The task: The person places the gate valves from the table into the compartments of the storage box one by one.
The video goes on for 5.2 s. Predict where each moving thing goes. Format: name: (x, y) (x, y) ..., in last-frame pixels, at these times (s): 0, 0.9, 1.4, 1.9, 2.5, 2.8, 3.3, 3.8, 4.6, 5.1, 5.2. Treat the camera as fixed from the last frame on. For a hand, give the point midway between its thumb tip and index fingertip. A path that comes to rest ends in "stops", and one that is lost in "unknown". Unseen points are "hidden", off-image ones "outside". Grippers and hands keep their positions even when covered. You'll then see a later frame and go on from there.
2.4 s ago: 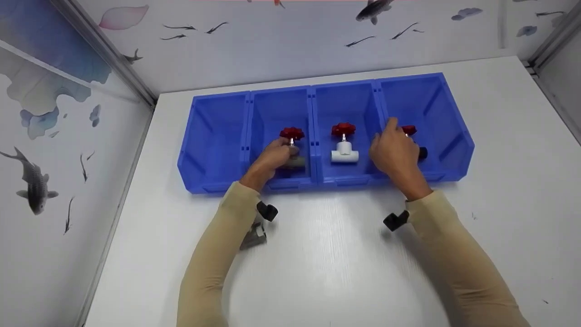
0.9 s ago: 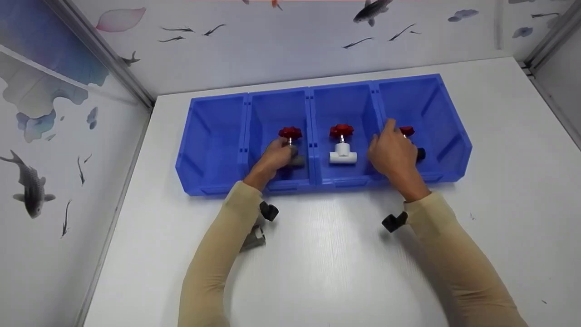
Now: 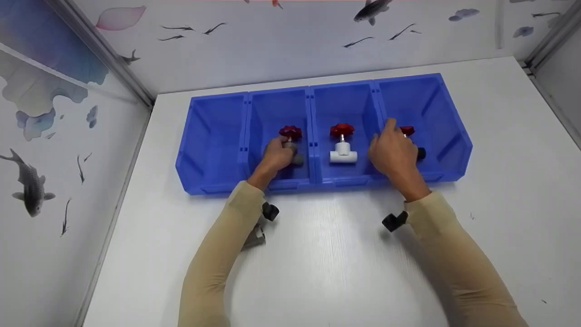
left hand: (297, 144) (297, 145) (296, 146) (292, 146) (292, 147) (291, 154) (288, 169) (275, 181) (252, 197) (244, 208) (243, 211)

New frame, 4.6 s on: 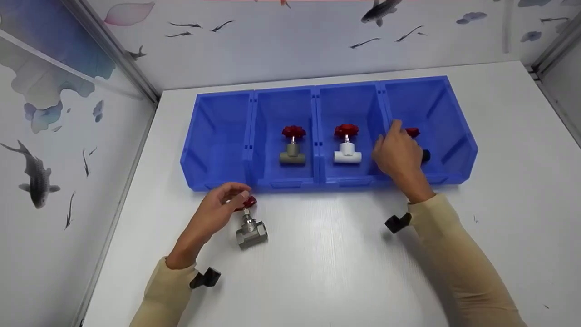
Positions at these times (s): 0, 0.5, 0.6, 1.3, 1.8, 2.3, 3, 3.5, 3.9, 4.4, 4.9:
left hand: (255, 194) (247, 205) (246, 208) (244, 216) (247, 217) (250, 216) (252, 216) stops

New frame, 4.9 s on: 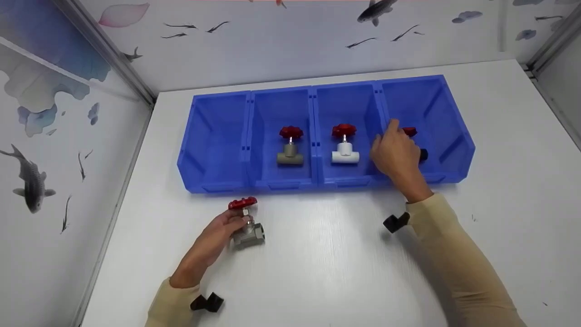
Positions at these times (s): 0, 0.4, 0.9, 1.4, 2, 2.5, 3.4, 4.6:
silver metal gate valve with red handwheel: (247, 225) (247, 225) (246, 225) (245, 225) (244, 222) (243, 223) (234, 222) (220, 206)
left hand: (254, 216) (252, 216) (251, 217) (251, 218) (250, 215) (248, 215) (240, 213) (224, 199)

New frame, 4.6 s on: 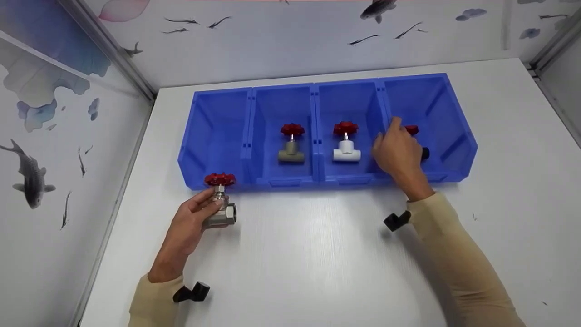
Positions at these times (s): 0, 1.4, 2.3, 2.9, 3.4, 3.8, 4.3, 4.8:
silver metal gate valve with red handwheel: (221, 203) (217, 180) (218, 166) (215, 160) (217, 155) (218, 154) (220, 150) (223, 148)
left hand: (225, 196) (220, 173) (222, 158) (218, 152) (220, 148) (222, 147) (226, 143) (229, 142)

